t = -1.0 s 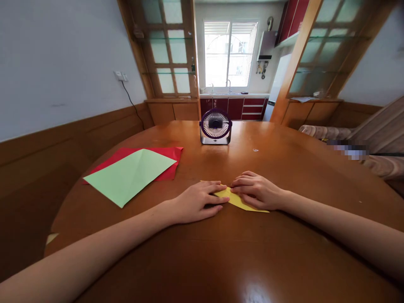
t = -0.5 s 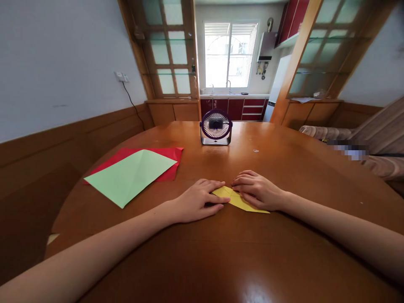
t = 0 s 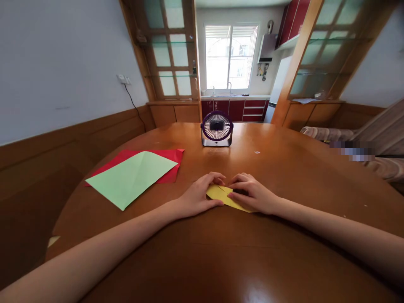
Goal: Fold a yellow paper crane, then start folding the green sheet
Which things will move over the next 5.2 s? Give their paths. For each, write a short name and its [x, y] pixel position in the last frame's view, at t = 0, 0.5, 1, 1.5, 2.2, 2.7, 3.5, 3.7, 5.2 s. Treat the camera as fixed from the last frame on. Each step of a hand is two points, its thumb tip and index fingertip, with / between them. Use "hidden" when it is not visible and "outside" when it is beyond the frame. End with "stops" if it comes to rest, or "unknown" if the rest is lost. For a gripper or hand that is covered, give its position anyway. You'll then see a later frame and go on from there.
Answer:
yellow folded paper: [226, 196] [232, 185] [234, 195] [231, 191] [221, 182] [219, 189] [230, 193] [229, 193] [228, 207]
left hand: [224, 204]/[225, 180] [226, 185]/[222, 175] [231, 191]/[230, 185] [224, 180]/[226, 180] [209, 182]/[212, 181] [204, 190]/[215, 190] [220, 226]/[229, 191] [220, 220]/[231, 193] [213, 205]/[223, 202]
right hand: [229, 195]/[225, 192] [233, 182]/[236, 184] [229, 181]/[234, 187] [227, 189]/[229, 189] [234, 187]/[229, 188] [238, 207]/[225, 199] [242, 192]/[233, 194] [241, 197]/[231, 195] [238, 201]/[226, 202]

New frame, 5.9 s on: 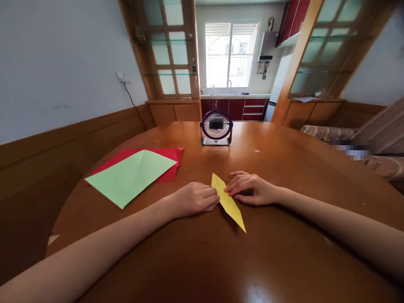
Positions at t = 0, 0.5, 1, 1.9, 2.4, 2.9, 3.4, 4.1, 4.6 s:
yellow folded paper: [227, 202] [225, 196] [222, 189] [220, 185] [217, 187] stops
left hand: [217, 202]/[217, 203] [221, 201]/[221, 201] [220, 199]/[217, 203] [220, 191]/[213, 181] [216, 184]/[211, 170] [213, 184]/[208, 168] [212, 183]/[218, 174] [215, 189]/[223, 181] [215, 189]/[223, 182]
right hand: [237, 199]/[228, 199] [237, 203]/[227, 198] [232, 198]/[228, 198] [227, 192]/[230, 189] [229, 196]/[219, 196] [229, 196]/[218, 196] [227, 196]/[217, 196] [230, 203]/[215, 202] [232, 205]/[215, 202]

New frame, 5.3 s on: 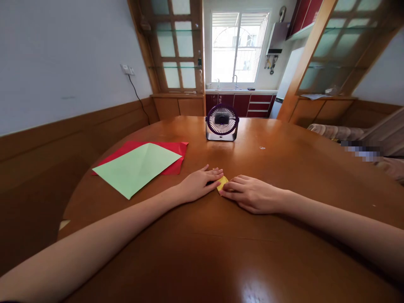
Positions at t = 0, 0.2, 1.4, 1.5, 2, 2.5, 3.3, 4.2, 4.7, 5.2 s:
left hand: [220, 183]/[226, 176] [221, 183]/[226, 176] [228, 191]/[227, 175] [228, 191]/[227, 175] [231, 192]/[226, 174] [226, 191]/[220, 169] [223, 189]/[225, 174] [211, 192]/[225, 192] [215, 192]/[223, 193] [220, 188]/[222, 187]
right hand: [235, 202]/[219, 196] [233, 201]/[221, 197] [241, 199]/[228, 195] [242, 199]/[228, 194] [244, 196]/[230, 192] [245, 197]/[230, 194] [244, 197]/[232, 194] stops

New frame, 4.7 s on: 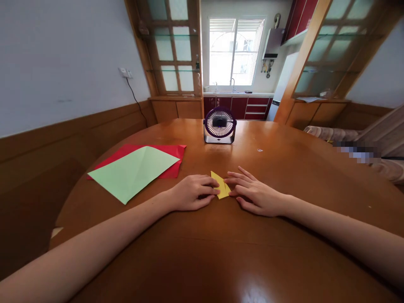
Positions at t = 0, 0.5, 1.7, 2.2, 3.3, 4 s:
yellow folded paper: [221, 186] [221, 187] [222, 188] [220, 190] [218, 160] [222, 161]
left hand: [213, 196]/[221, 197] [217, 192]/[220, 191] [226, 193]/[228, 177] [223, 194]/[221, 181] [220, 164]/[213, 158] [223, 170]/[222, 165]
right hand: [240, 200]/[230, 198] [240, 200]/[231, 199] [240, 199]/[229, 200] [235, 196]/[230, 192] [228, 167]/[228, 162] [223, 182]/[222, 169]

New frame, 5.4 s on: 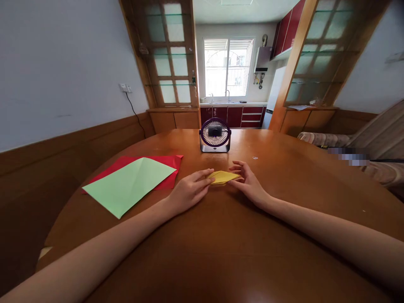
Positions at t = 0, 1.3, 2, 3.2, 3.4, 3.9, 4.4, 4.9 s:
yellow folded paper: [222, 178] [216, 189] stops
left hand: [209, 188]/[219, 182] [211, 190]/[214, 187] [212, 188]/[215, 188] [211, 186]/[214, 187] [211, 187]/[214, 187] [213, 189]/[216, 184] [214, 190]/[216, 182] [215, 189]/[215, 191]
right hand: [228, 181]/[230, 165] [228, 189]/[222, 184] [227, 191]/[225, 189] [229, 191]/[226, 189] [230, 190]/[227, 191] [228, 192]/[225, 186] [228, 190]/[226, 189] [228, 190]/[225, 190]

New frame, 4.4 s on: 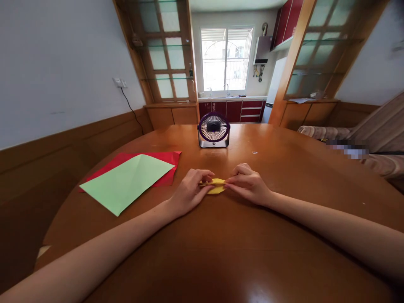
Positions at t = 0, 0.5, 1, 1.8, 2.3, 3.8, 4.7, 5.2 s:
yellow folded paper: [216, 185] [216, 184] [215, 183] [217, 173] [221, 184] [218, 181] [217, 185] [216, 179]
left hand: [212, 186]/[214, 178] [213, 185]/[214, 187] [214, 184]/[211, 184] [216, 182]/[216, 184] [219, 194]/[215, 194] [217, 184]/[219, 181] [214, 181]/[213, 184] [205, 166]/[202, 177]
right hand: [227, 185]/[225, 185] [227, 186]/[224, 185] [228, 182]/[227, 182] [230, 176]/[225, 169] [229, 175]/[228, 178] [224, 185]/[221, 187] [224, 188]/[223, 193] [222, 182]/[222, 181]

